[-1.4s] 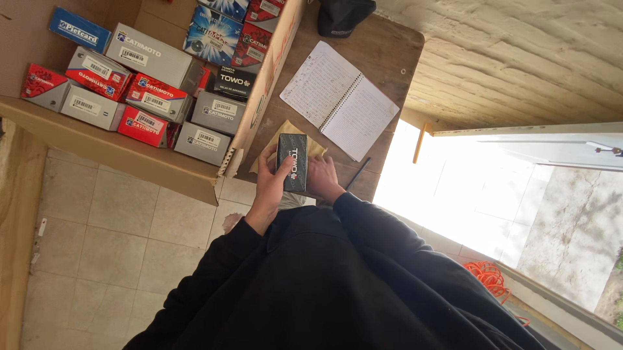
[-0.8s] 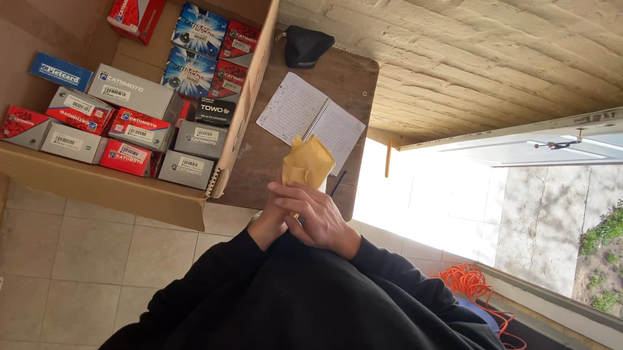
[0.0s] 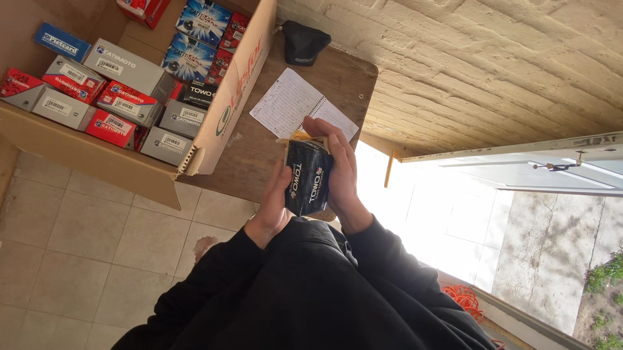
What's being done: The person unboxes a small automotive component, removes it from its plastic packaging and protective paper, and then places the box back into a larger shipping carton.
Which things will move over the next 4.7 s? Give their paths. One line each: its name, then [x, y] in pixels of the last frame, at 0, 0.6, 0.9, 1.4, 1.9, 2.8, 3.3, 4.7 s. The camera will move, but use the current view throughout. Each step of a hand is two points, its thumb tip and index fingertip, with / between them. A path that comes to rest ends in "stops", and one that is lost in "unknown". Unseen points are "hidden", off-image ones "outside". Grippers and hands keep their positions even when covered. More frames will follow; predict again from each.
black TOWO box: [308, 178] [307, 173] [330, 175] [338, 182] [306, 191] [209, 180] [118, 156] [164, 32]
yellow cloth: [304, 139] [343, 147] [350, 141] [361, 152] [345, 145] [255, 164] [217, 157] hidden
left hand: [286, 164]/[298, 151] [296, 164]/[314, 151] [338, 186]/[320, 147] [332, 183]/[325, 164] [318, 191]/[303, 165] [195, 194]/[184, 154] [111, 187]/[66, 131] outside
right hand: [332, 137]/[312, 122] [294, 216]/[288, 170] [326, 157]/[339, 128] [368, 154]/[352, 151] [295, 207]/[290, 178] [238, 171]/[234, 151] [135, 194]/[149, 133] [149, 40]/[178, 47]

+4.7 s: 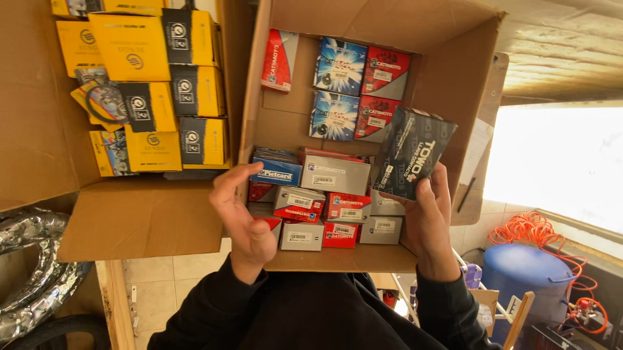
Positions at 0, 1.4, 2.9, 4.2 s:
black TOWO box: [414, 154] [279, 141] hidden hidden
left hand: [261, 230]/[245, 171] [282, 204]/[273, 179] [196, 275]/[203, 267] outside
right hand: [426, 180]/[420, 160] [286, 148]/[287, 125] outside [112, 324]/[123, 320]

